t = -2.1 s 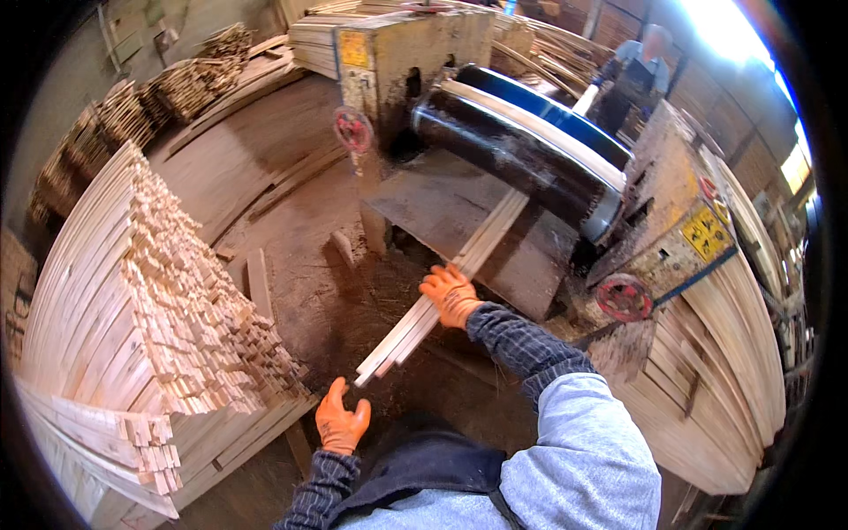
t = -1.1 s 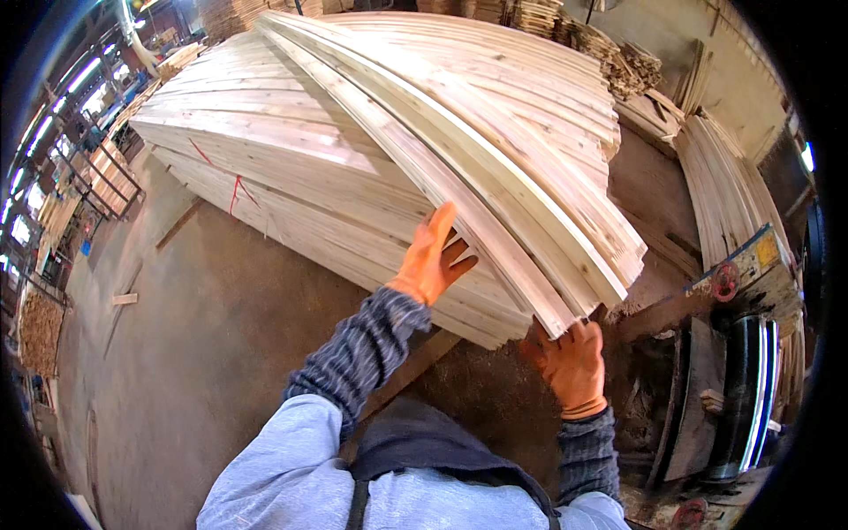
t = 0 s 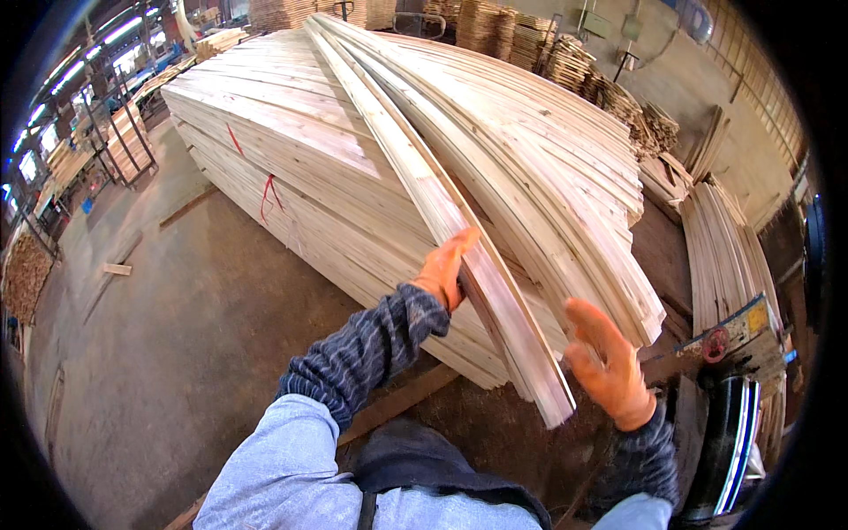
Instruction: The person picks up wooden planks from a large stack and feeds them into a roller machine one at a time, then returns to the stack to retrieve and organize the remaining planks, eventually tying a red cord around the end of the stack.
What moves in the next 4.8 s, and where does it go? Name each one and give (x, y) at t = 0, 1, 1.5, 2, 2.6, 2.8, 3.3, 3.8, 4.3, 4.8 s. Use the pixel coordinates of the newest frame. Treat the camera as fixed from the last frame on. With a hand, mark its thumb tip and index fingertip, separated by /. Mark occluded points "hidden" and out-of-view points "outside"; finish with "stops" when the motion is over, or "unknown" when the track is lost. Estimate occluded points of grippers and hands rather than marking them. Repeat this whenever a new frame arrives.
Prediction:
bundle of pale wooden planks: (424, 185) (428, 211) (482, 252) (642, 394) (654, 450) (658, 452) (641, 461) (663, 457) (665, 464) (675, 471)
left hand: (473, 231)/(479, 230) (548, 434)/(561, 409) (397, 206)/(442, 188) (375, 217)/(402, 190) (389, 356)/(389, 335) (465, 427)/(474, 402) (531, 462)/(552, 438) (489, 434)/(499, 403) (515, 452)/(532, 424) (476, 443)/(471, 422)
right hand: (571, 350)/(575, 307) (428, 235)/(447, 194) (557, 510)/(589, 458) (602, 518)/(625, 484) (622, 474)/(632, 447) (649, 466)/(661, 437) (584, 473)/(592, 441) (619, 458)/(621, 435) (578, 459)/(589, 430) (600, 472)/(601, 450)

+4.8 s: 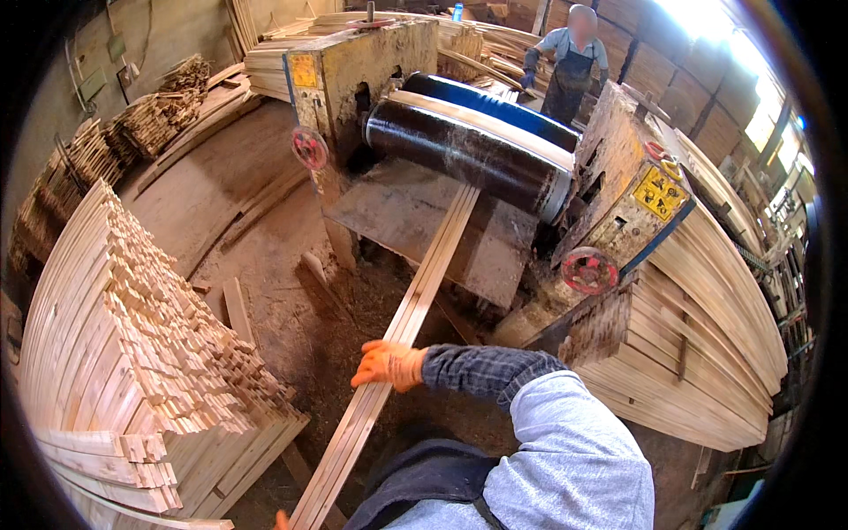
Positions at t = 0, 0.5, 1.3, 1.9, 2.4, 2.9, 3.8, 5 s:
bundle of pale wooden planks: (416, 305) (414, 293) (418, 307) (346, 382) (234, 494) (234, 494) hidden hidden
bundle of pale wooden planks: hidden hidden hidden hidden (100, 490) (103, 497) (88, 493) outside
left hand: (307, 523)/(283, 524) (334, 513)/(302, 490) (387, 425)/(365, 401) (182, 515)/(180, 498) (128, 523)/(144, 516) (110, 505)/(100, 498) unknown
right hand: (392, 379)/(355, 384) (376, 416)/(328, 421) (406, 394)/(354, 394) (321, 426)/(288, 412) (175, 472)/(180, 481) (214, 517)/(195, 496) outside/(147, 522) outside/(341, 512)

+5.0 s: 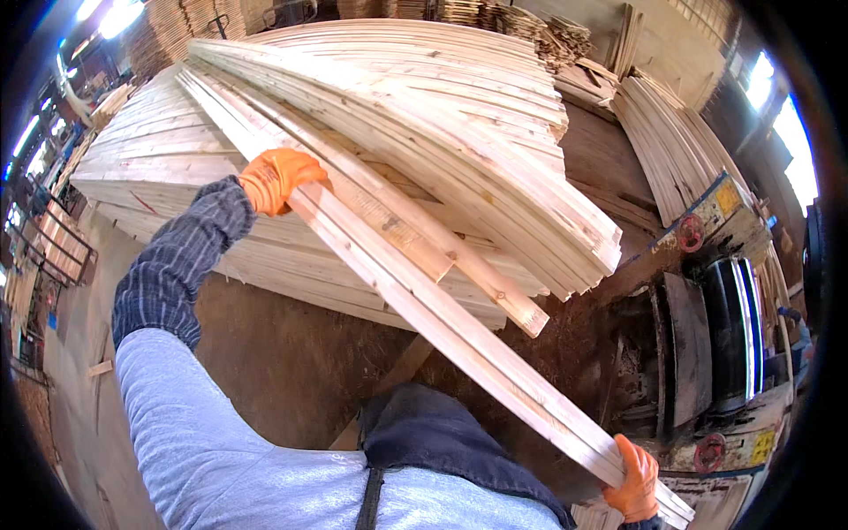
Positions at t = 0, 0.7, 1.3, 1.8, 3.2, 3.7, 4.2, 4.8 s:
bundle of pale wooden planks: (378, 265) (523, 390) (652, 368) (655, 377) (696, 368) (715, 363) (723, 371) (729, 367)
left hand: (288, 200)/(323, 174) (226, 256)/(220, 246) (477, 391)/(472, 379) (543, 411)/(547, 384) (525, 385)/(538, 363) (566, 387)/(573, 363) (568, 394)/(565, 378) (582, 376)/(581, 371)
right hand: (600, 481)/(618, 433) (618, 423)/(621, 391) (653, 372)/(657, 339) (584, 401)/(577, 376) (603, 385)/(597, 366) (624, 375)/(631, 346) (588, 393)/(583, 372) (615, 385)/(623, 350)

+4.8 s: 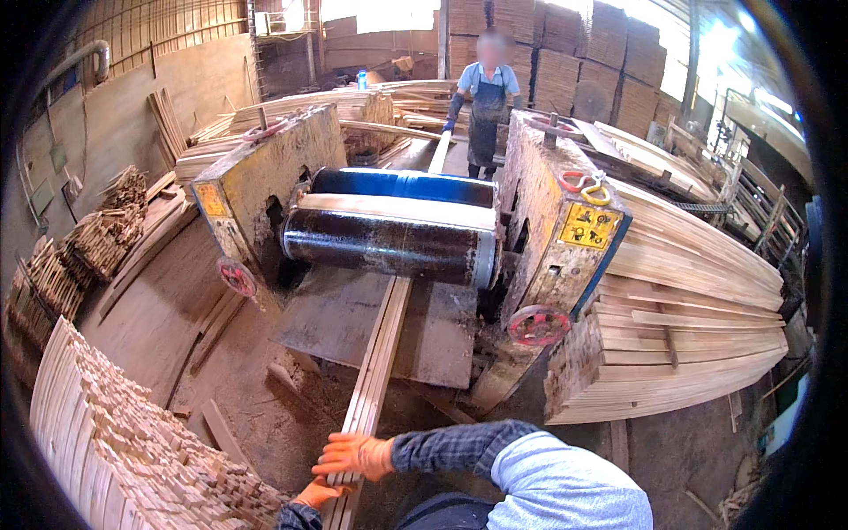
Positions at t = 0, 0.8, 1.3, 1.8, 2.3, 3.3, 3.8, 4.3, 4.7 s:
bundle of pale wooden planks: (391, 318) (362, 323) (265, 495) (265, 495) hidden hidden hidden hidden hidden
left hand: (348, 490)/(348, 477) outside unknown
right hand: (366, 469)/(317, 464) (370, 383)/(342, 363) outside unknown

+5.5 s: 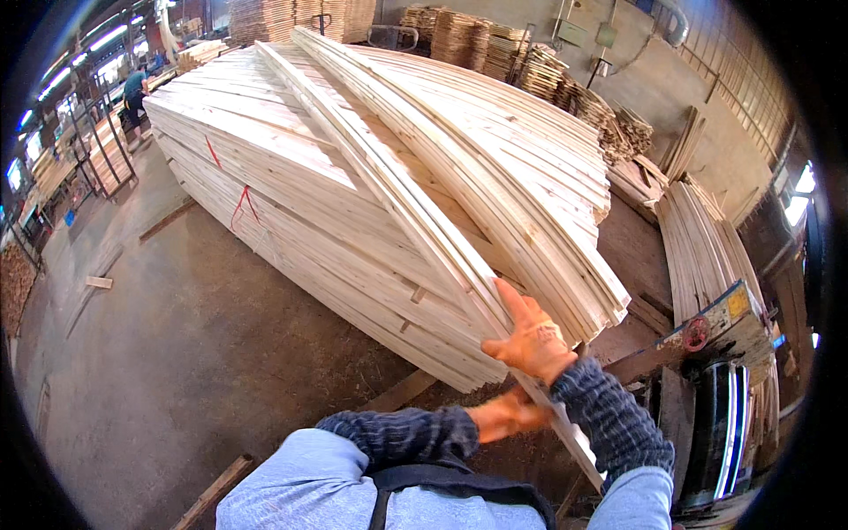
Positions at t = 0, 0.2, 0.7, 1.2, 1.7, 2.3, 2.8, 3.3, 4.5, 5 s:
bundle of pale wooden planks: (417, 212) (418, 222) (428, 235) (428, 244) (457, 263) (582, 412) (598, 450) (584, 436) (624, 440) (616, 441)
left hand: (540, 416)/(557, 383) (541, 381)/(546, 366) (542, 383)/(551, 371) (516, 424)/(552, 424) (443, 263)/(466, 213) (376, 201)/(392, 180) (367, 218)/(377, 198) (292, 307)/(298, 293) (527, 410)/(526, 398) (518, 411)/(519, 396)
right hand: (487, 343)/(501, 275) (484, 348)/(497, 278) (469, 269)/(488, 256) (439, 305)/(462, 258) (564, 428)/(583, 369) (589, 476)/(618, 428) (581, 466)/(610, 424) (578, 451)/(581, 418) (553, 437)/(551, 413) (613, 441)/(619, 421)

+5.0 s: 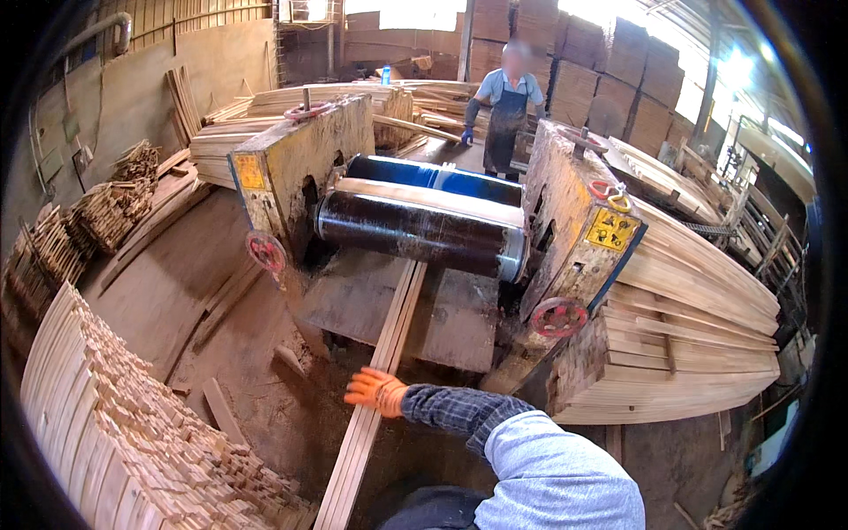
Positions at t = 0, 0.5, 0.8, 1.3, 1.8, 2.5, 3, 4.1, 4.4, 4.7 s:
bundle of pale wooden planks: (371, 404) (392, 395) (406, 366) (431, 325) (450, 287) (454, 263) (560, 156) stops
left hand: (320, 525)/(302, 523) outside outside outside (382, 497)/(351, 475) (381, 419)/(350, 396) (338, 405)/(338, 405) (453, 437)/(444, 413) (458, 417)/(444, 396) (474, 423)/(479, 410)
right hand: (371, 407)/(343, 403) (359, 499)/(318, 505) (372, 454)/(345, 461) (379, 476)/(333, 482) (382, 419)/(364, 419) (423, 391)/(420, 371) (352, 464)/(362, 464) (440, 495)/(443, 505) (462, 473)/(459, 484) (478, 463)/(474, 476)

